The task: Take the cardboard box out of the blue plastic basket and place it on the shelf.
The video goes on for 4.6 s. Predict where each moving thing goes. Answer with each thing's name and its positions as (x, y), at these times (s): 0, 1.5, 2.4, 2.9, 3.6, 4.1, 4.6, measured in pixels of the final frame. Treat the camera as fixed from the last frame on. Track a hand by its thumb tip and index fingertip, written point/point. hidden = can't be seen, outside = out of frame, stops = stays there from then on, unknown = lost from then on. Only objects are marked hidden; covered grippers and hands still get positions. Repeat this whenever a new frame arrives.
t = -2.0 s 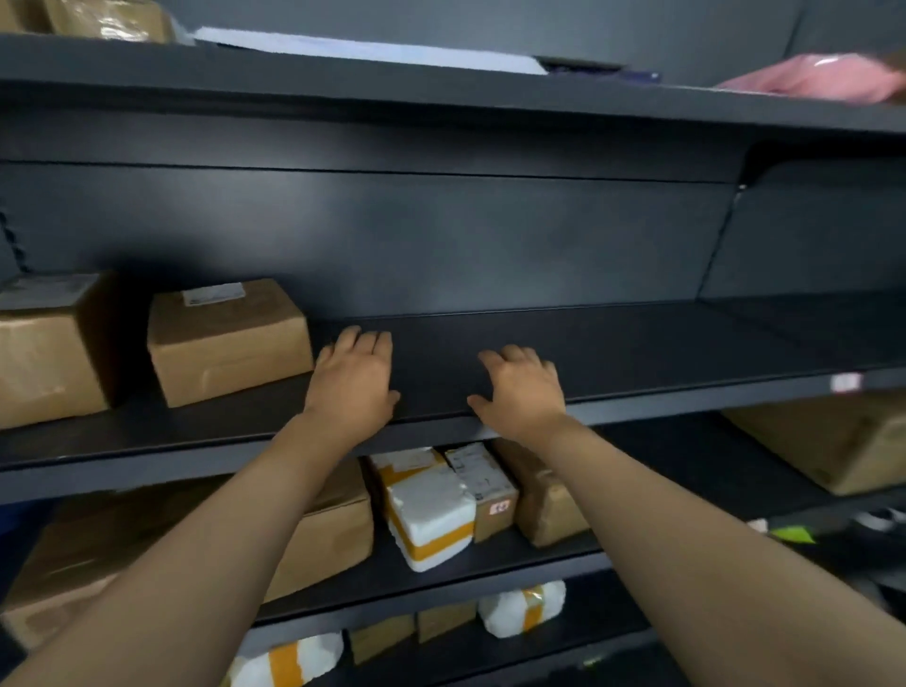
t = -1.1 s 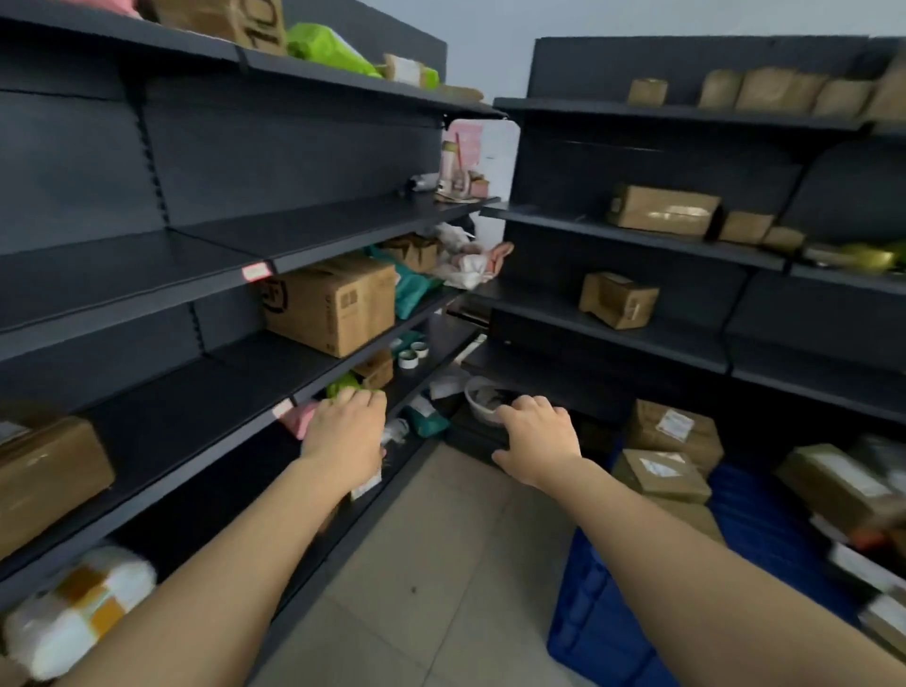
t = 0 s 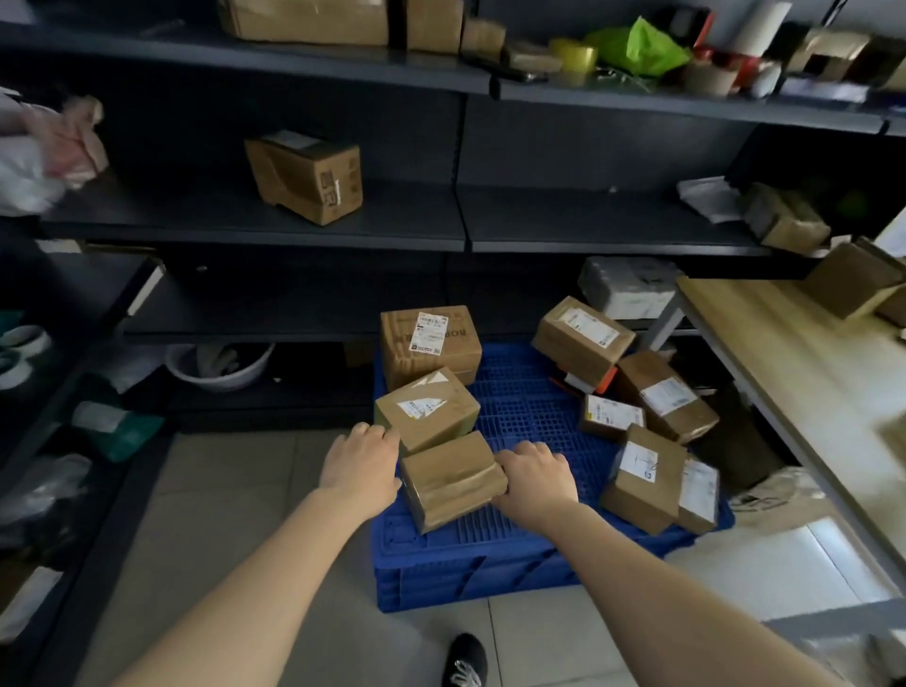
cardboard box with yellowish tape over its label: (426, 408) (412, 418) (113, 521) hidden hidden hidden hidden
left hand: (404, 474)/(398, 432) (400, 419)/(392, 419) (109, 582)/(41, 589) unknown
right hand: (492, 490)/(496, 460) (428, 421)/(439, 427) (181, 502)/(161, 461) unknown

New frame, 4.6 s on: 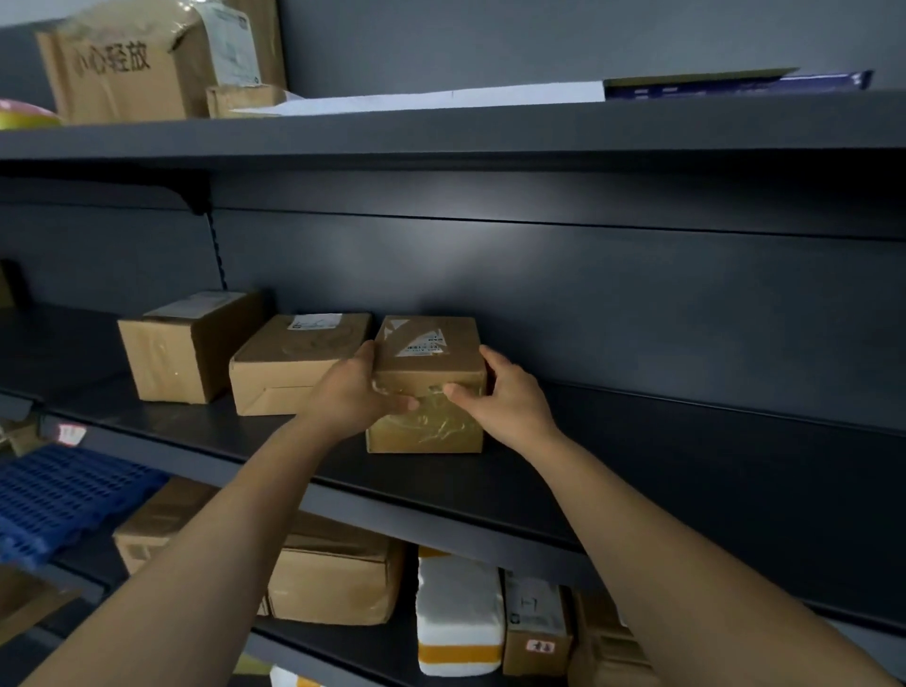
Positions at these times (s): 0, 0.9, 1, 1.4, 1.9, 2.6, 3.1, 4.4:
cardboard box with yellowish tape over its label: (428, 382) (407, 377) stops
left hand: (421, 406)/(386, 349) (440, 490)/(455, 416) (461, 524)/(492, 445) outside unknown
right hand: (445, 383)/(481, 339) (552, 507)/(581, 456) (599, 565)/(633, 505) outside unknown

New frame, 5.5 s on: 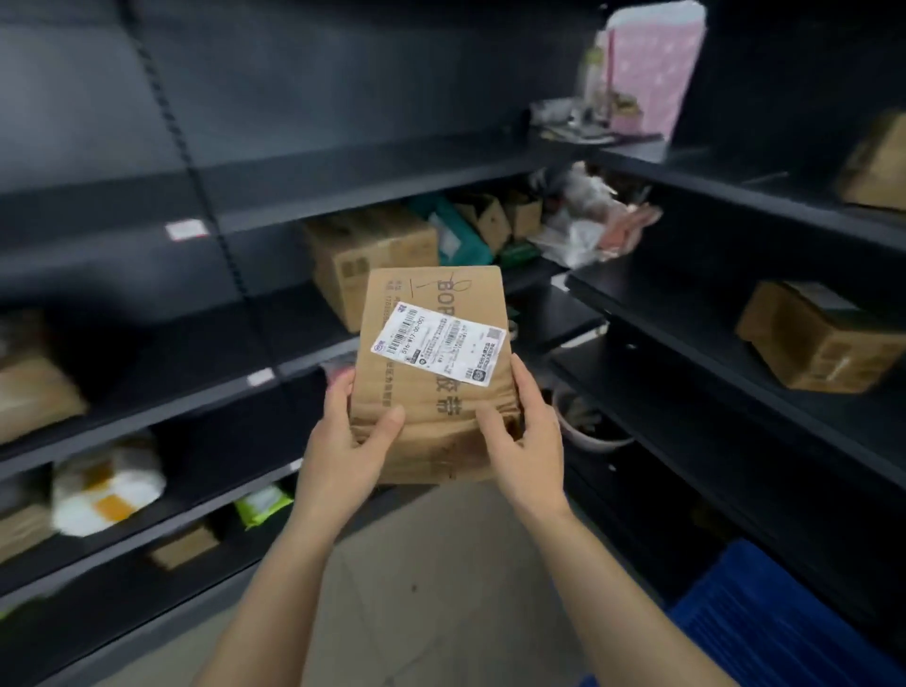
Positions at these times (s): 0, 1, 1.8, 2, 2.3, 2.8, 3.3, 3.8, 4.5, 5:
large printed cardboard box: (433, 371) outside outside outside outside outside stops
left hand: (399, 404)/(369, 364) outside outside outside outside outside outside outside outside outside
right hand: (478, 404)/(504, 351) outside outside outside outside outside (72, 582)/(116, 500) outside outside outside

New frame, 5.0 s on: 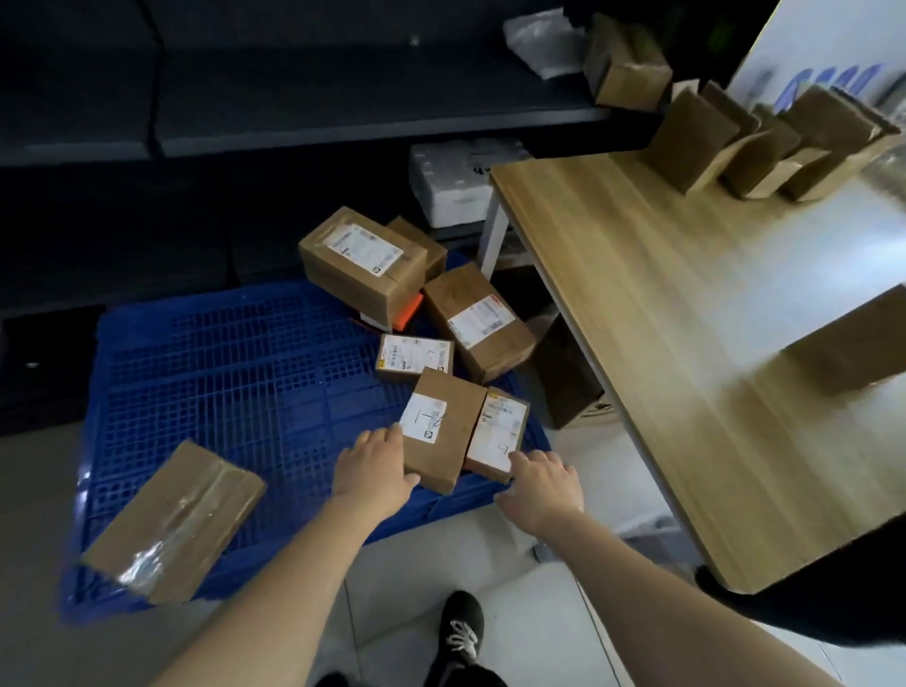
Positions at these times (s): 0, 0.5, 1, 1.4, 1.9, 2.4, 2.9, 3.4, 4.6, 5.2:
plain cardboard box with small label marked 1-6: (437, 428) (438, 427) (426, 433) (365, 445) outside hidden hidden hidden hidden hidden
small flat cardboard box marked 1-7: (497, 433) (498, 429) (490, 427) (444, 406) (44, 486) hidden hidden hidden hidden hidden
left hand: (420, 467)/(397, 416) (437, 444)/(420, 429) (423, 443)/(414, 427) (353, 490)/(346, 454) outside unknown
right hand: (495, 488)/(508, 456) (492, 440)/(509, 446) (491, 440)/(510, 428) (448, 427)/(463, 398) (110, 537)/(128, 445) unknown

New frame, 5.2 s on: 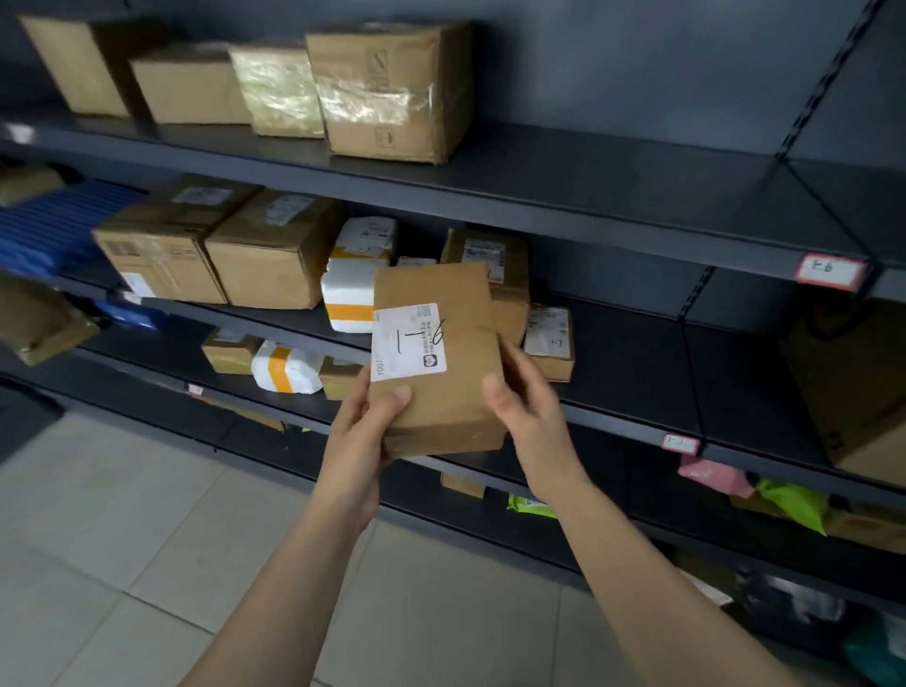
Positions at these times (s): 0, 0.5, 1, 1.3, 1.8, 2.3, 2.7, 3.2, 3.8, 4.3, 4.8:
plain cardboard box with small label marked 1-6: (436, 358) (484, 202) (529, 113) (514, 128) (518, 124) (518, 124) hidden hidden hidden hidden hidden
left hand: (414, 390)/(392, 356) (442, 230)/(432, 171) (514, 120)/(481, 36) (498, 132)/(473, 72) (502, 157)/(504, 81) (639, 346)/(682, 275) outside unknown
right hand: (477, 379)/(486, 336) (477, 250)/(575, 145) (533, 117)/(586, 52) (530, 127)/(567, 79) (557, 175)/(595, 131) (744, 427)/(823, 385) outside unknown

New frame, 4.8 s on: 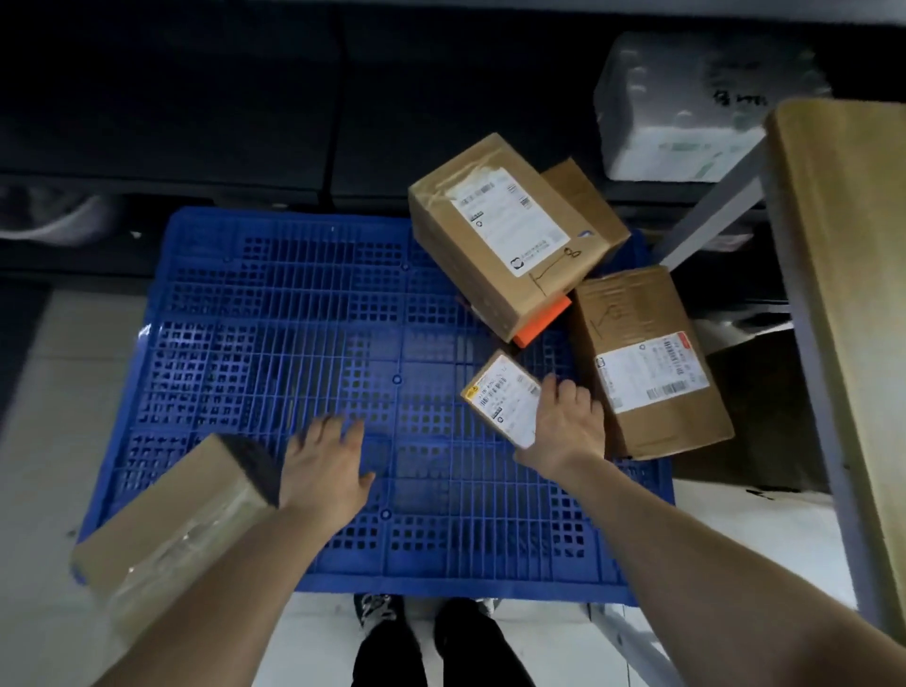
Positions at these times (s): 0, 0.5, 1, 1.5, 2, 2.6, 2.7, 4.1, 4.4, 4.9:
oblong cardboard box with clear tape: (173, 535) (187, 514) (208, 466) (170, 474) (182, 477) (137, 485) (129, 491) hidden hidden hidden
small cardboard box with yellow-cornered label: (507, 399) (333, 471) (312, 426) (267, 458) (279, 445) (238, 450) (225, 442) hidden hidden hidden
left hand: (377, 462)/(360, 406) (284, 537)/(203, 441) (150, 476)/(172, 460) (189, 487)/(79, 479) (99, 513)/(114, 487) (174, 520)/(57, 492) (124, 539)/(57, 505) unknown
right hand: (512, 450)/(553, 373) (329, 535)/(370, 457) (279, 485)/(348, 420) (249, 492)/(293, 431) (254, 499)/(315, 435) (233, 473)/(269, 434) (222, 462)/(255, 425) unknown

